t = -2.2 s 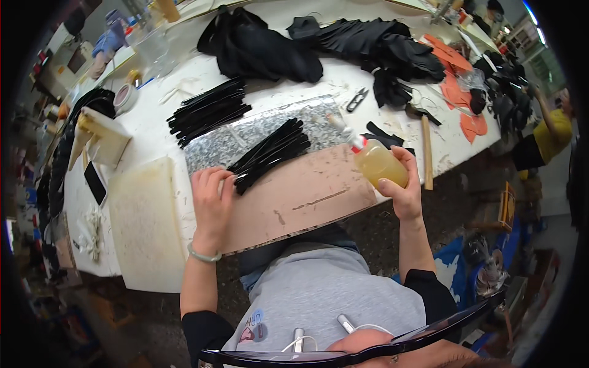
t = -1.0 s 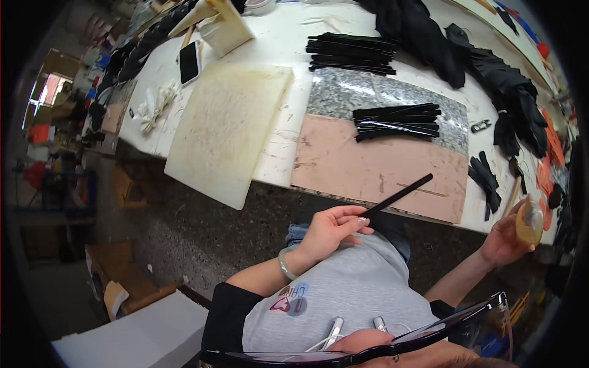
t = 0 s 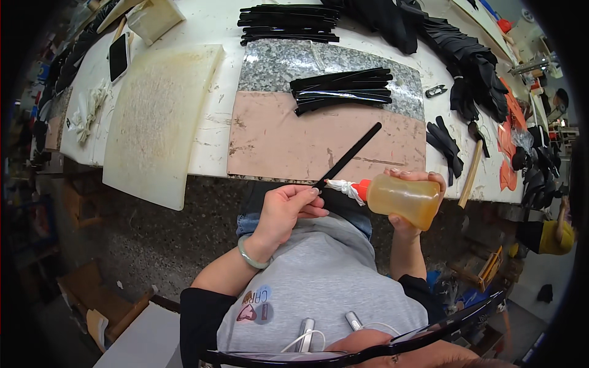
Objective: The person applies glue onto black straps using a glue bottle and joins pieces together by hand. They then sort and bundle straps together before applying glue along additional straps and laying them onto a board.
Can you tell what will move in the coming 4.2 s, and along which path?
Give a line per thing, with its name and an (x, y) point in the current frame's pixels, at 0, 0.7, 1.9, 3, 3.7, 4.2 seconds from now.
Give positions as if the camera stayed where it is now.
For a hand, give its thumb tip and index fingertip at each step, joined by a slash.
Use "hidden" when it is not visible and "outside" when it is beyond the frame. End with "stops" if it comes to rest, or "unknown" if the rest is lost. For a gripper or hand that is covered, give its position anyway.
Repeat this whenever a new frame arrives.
glue bottle with red cap: (396, 197) (409, 182) (410, 181) (402, 186) (437, 165) (447, 176)
black strap: (349, 155) (348, 156) (349, 157) (350, 155) (169, 116) (170, 117)
left hand: (312, 190)/(317, 194) (310, 192)/(315, 196) (310, 194)/(314, 198) (312, 192)/(315, 196) (149, 154)/(155, 161) (272, 125)/(269, 108)
right hand: (390, 221)/(431, 173) (404, 200)/(443, 167) (409, 198)/(443, 166) (401, 204)/(435, 168) (457, 178)/(445, 145) (466, 191)/(454, 155)

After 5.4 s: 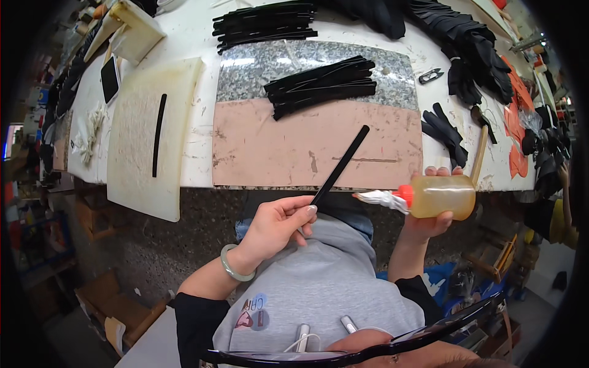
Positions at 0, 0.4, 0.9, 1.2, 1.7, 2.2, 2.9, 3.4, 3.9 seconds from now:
glue bottle with red cap: (434, 197) (394, 204) (415, 179) (426, 161) (428, 160) (400, 195) (420, 171) (433, 171) (430, 159)
black strap: (341, 167) (343, 165) (343, 164) (342, 164) (343, 164) (343, 163) (344, 165) (294, 157) (137, 151)
left hand: (313, 209)/(316, 201) (315, 211)/(319, 202) (314, 211)/(316, 202) (314, 212)/(316, 202) (316, 211)/(318, 202) (317, 210)/(318, 200) (318, 210)/(320, 202) (262, 204)/(266, 189) (135, 187)/(122, 185)
right hand: (449, 223)/(455, 167) (395, 230)/(427, 172) (414, 197)/(448, 161) (426, 173)/(457, 149) (429, 169)/(457, 148) (401, 214)/(431, 169) (424, 182)/(452, 154) (456, 187)/(439, 146) (456, 172)/(436, 132)

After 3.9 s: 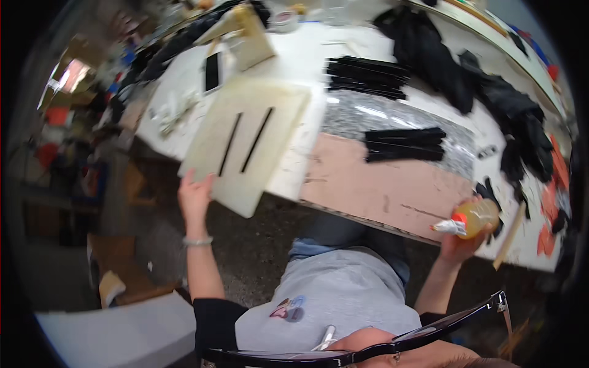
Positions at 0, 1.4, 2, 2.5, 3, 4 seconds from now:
glue bottle with red cap: (471, 219) (452, 247) (442, 248) (469, 240) (475, 239) (468, 238)
left hand: (211, 176)/(196, 170) (364, 239)/(367, 225) (371, 238)/(371, 229) unknown
right hand: (489, 232)/(480, 197) (455, 265)/(480, 228) (438, 264)/(473, 233) (467, 251)/(496, 235) (474, 249)/(502, 235) (467, 248)/(494, 233)

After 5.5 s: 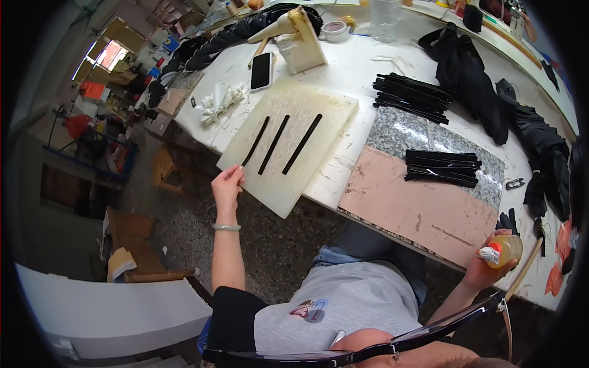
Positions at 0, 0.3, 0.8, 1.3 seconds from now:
glue bottle with red cap: (502, 251) (505, 256) (505, 288) (481, 274)
black strap: hidden hidden (444, 179) (427, 229)
left hand: (239, 169)/(237, 166) (281, 163)/(272, 148) (407, 180)/(413, 174) (393, 248)/(394, 245)
right hand: (512, 266)/(511, 229) (516, 273)/(515, 238) (511, 306)/(517, 272) (484, 294)/(504, 260)

